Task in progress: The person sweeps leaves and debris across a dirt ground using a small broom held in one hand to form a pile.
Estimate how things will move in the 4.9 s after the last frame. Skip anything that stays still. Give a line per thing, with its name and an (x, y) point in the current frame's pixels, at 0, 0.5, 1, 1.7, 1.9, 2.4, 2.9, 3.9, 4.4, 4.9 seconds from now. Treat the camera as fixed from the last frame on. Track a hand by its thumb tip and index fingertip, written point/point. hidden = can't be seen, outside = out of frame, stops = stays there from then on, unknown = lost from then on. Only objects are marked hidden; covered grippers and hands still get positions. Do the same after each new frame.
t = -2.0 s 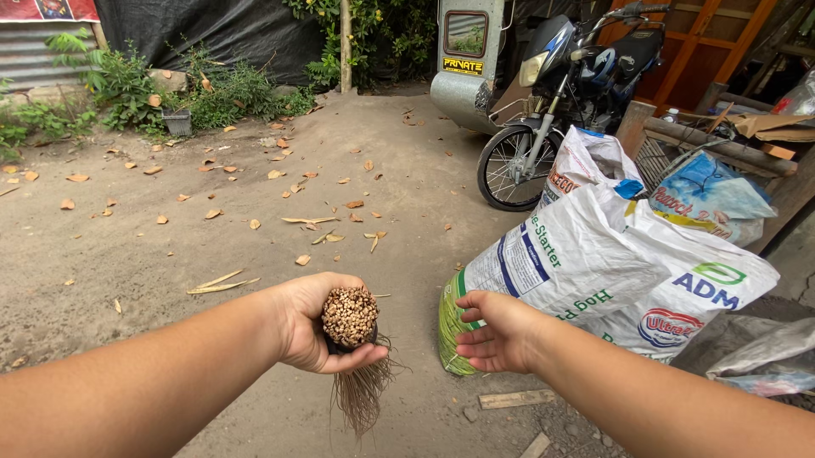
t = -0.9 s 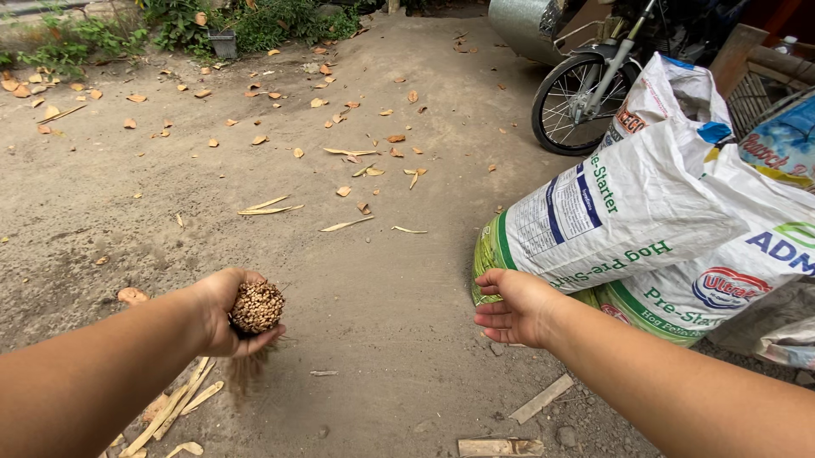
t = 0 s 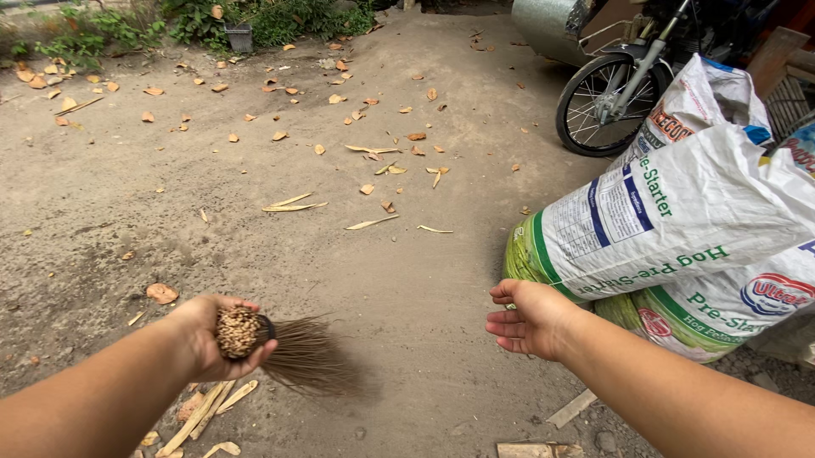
stick broom with black band: (280, 343) (172, 288) (332, 206) (410, 146) (435, 134) (487, 145) (431, 172) (402, 147) (332, 149) (490, 130)
left hand: (252, 308)/(262, 324) (192, 223)/(202, 245) (321, 152)/(327, 172) (415, 114)/(412, 129) (437, 105)/(434, 119) (483, 121)/(480, 138) (416, 144)/(419, 149) (391, 124)/(392, 138) (350, 128)/(353, 130) (481, 109)/(481, 125)
right hand: (497, 291)/(493, 299) (464, 250)/(461, 257) (511, 180)/(507, 192) (547, 142)/(542, 158) (554, 140)/(548, 156) (578, 139)/(572, 151) (564, 147)/(560, 156) (516, 136)/(512, 144) (532, 136)/(527, 145) (596, 133)/(592, 140)

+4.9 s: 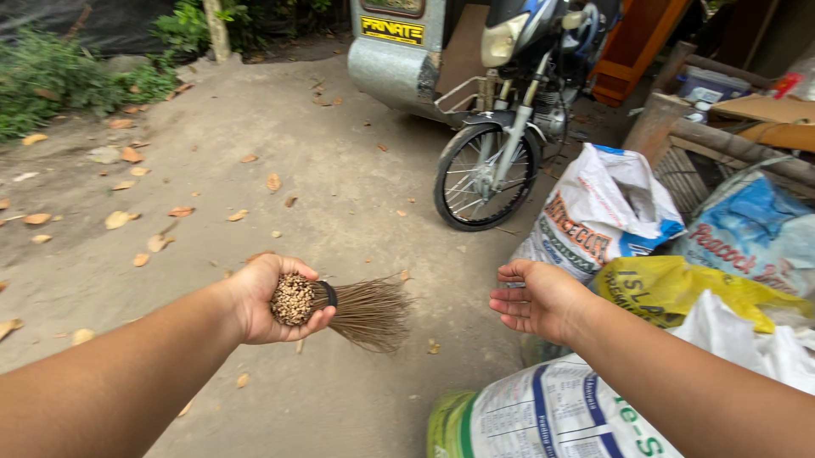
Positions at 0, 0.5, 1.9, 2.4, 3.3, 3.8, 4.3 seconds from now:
stick broom with black band: (341, 305) (384, 314) (294, 300) (129, 288) outside (230, 281) (175, 305)
long dry husk strip: (166, 309) (166, 309) (223, 341) (167, 322) (167, 322) (167, 322) (198, 303)
left hand: (315, 275)/(324, 294) (363, 280)/(367, 288) (266, 267)/(275, 269) (122, 259)/(119, 271) (15, 345)/(13, 365) (204, 257)/(214, 276) (127, 278)/(142, 277)
right hand: (505, 270)/(501, 277) (544, 269)/(541, 275) (501, 271)/(498, 276) (410, 252)/(406, 261) (374, 241)/(371, 248) (422, 248)/(419, 256) (428, 256)/(425, 264)

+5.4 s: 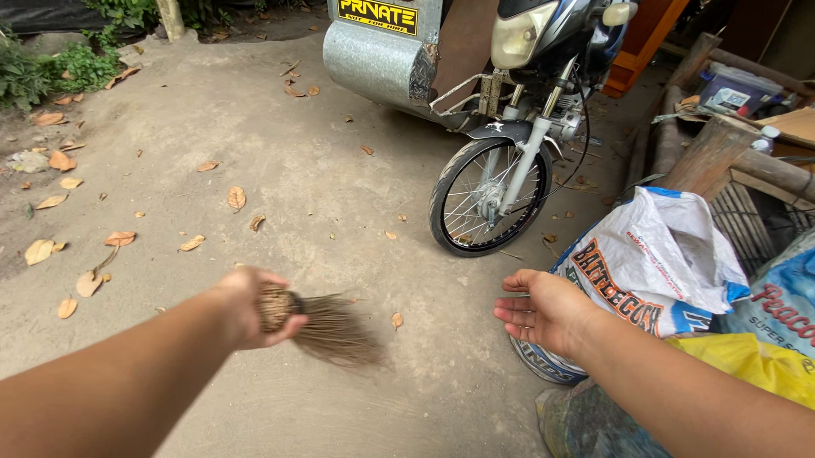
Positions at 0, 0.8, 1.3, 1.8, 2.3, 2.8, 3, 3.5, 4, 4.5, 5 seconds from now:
stick broom with black band: (316, 319) (412, 271) (342, 288) (202, 277) (343, 280) (138, 314) (155, 290) (330, 227) (348, 256) (354, 242) (332, 267)
left hand: (269, 289)/(281, 292) (381, 241)/(386, 259) (311, 254)/(314, 256) (202, 247)/(202, 253) (315, 251)/(324, 263) (136, 273)/(142, 280) (163, 252)/(168, 259) (325, 198)/(345, 217) (260, 195)/(273, 215) (211, 206)/(225, 219) (205, 187)/(226, 203)
right hand: (511, 280)/(505, 287) (577, 266)/(569, 272) (581, 280)/(572, 287) (483, 265)/(476, 274) (418, 290)/(414, 309) (308, 300)/(310, 322) (268, 288)/(274, 326) (327, 190)/(308, 222) (344, 245)/(350, 255) (361, 241)/(364, 246) (341, 278)/(350, 284)

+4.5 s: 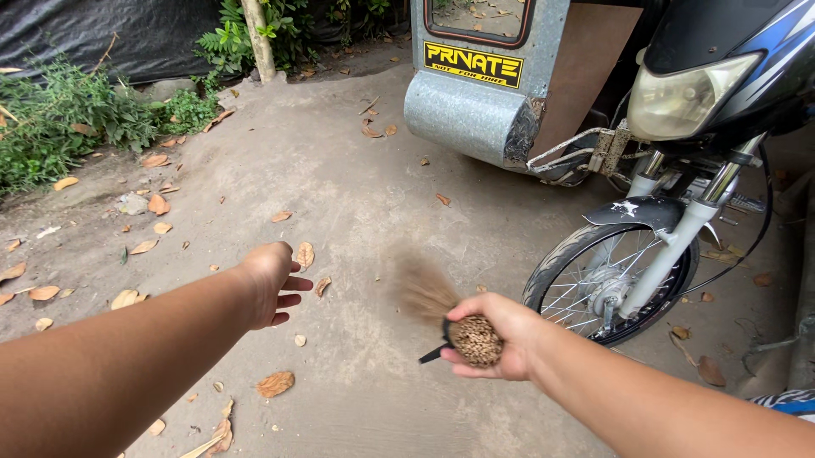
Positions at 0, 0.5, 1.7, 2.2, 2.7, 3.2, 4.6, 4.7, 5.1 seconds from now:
stick broom with black band: (446, 314) (416, 342) (412, 263) (512, 256) (398, 220) (451, 214) (504, 176) (508, 181) (431, 213)
left hand: (287, 256)/(301, 270) (282, 239)/(303, 256) (278, 174)/(295, 190) (311, 158)/(328, 173) (314, 146)/(331, 161) (269, 137)/(287, 150) (304, 159)/(323, 169) (305, 161)/(323, 171) (287, 169)/(309, 178)
right hand: (455, 316)/(457, 319) (428, 360)/(437, 365) (445, 265)/(448, 269) (507, 244)/(512, 253) (443, 204)/(438, 218) (445, 209)/(452, 214) (503, 188)/(512, 192) (508, 190)/(514, 193) (448, 215)/(448, 219)

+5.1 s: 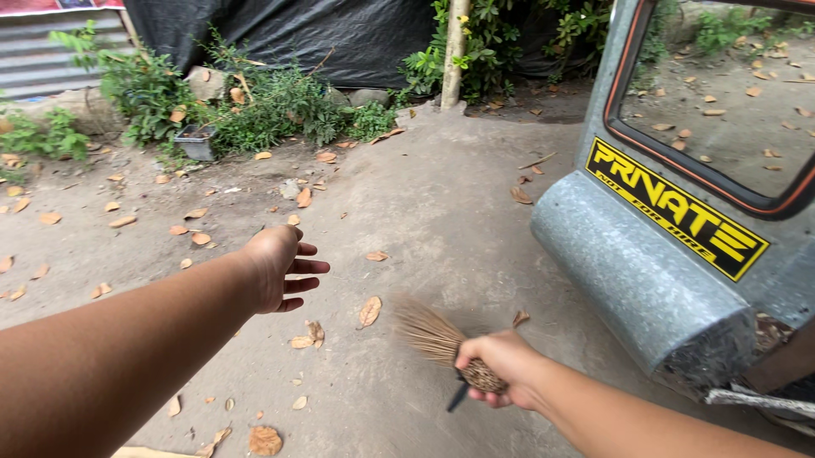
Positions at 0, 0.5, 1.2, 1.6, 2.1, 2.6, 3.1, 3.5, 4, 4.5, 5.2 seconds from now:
stick broom with black band: (446, 346) (494, 309) (354, 343) (380, 302) (253, 371) (248, 361) outside (127, 391) (98, 440) (133, 330) (184, 332)
orange-brown dry leaf: (264, 440) (264, 440) (264, 440) (264, 440) (264, 440) (264, 440) outside outside stops
left hand: (293, 239)/(316, 253) (275, 245)/(298, 259) (178, 270)/(210, 283) (43, 313)/(84, 322) outside outside outside outside outside outside outside
right hand: (462, 363)/(466, 364) (495, 330)/(506, 327) (385, 342)/(389, 346) (377, 312)/(387, 314) (279, 356)/(287, 355) (222, 359)/(234, 361) outside (116, 384)/(138, 383) (85, 432)/(108, 431) (145, 309)/(159, 315) (179, 324)/(195, 324)

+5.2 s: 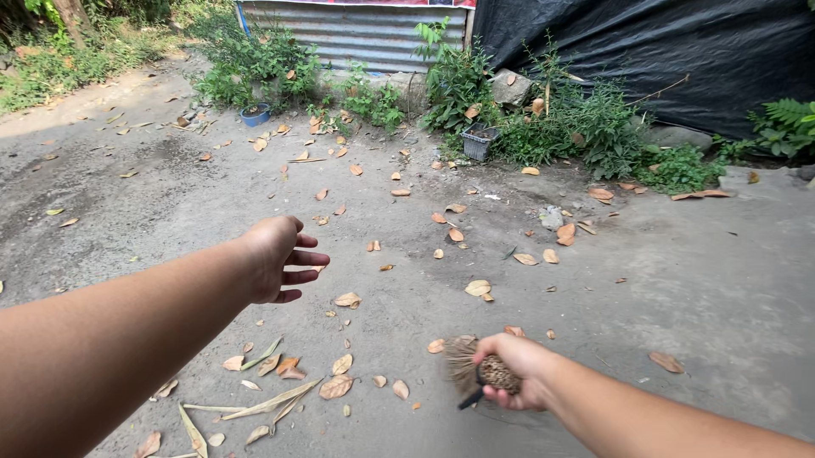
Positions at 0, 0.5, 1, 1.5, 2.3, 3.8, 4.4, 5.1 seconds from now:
stick broom with black band: (478, 366) (475, 312) (658, 352) (515, 329) (734, 370) (470, 276) (664, 248) (546, 219)
left hand: (296, 228)/(315, 246) (330, 218)/(344, 232) (368, 226)/(383, 242) (407, 229)/(422, 244) (489, 218)/(508, 234) (391, 159)/(407, 173) (442, 145)/(455, 159) (443, 143)/(456, 154)
right hand: (478, 358)/(488, 363) (510, 300)/(510, 311) (643, 337)/(651, 343) (576, 324)/(573, 332) (737, 372)/(741, 380) (516, 273)/(512, 286) (650, 238)/(659, 244) (578, 214)/(577, 222)

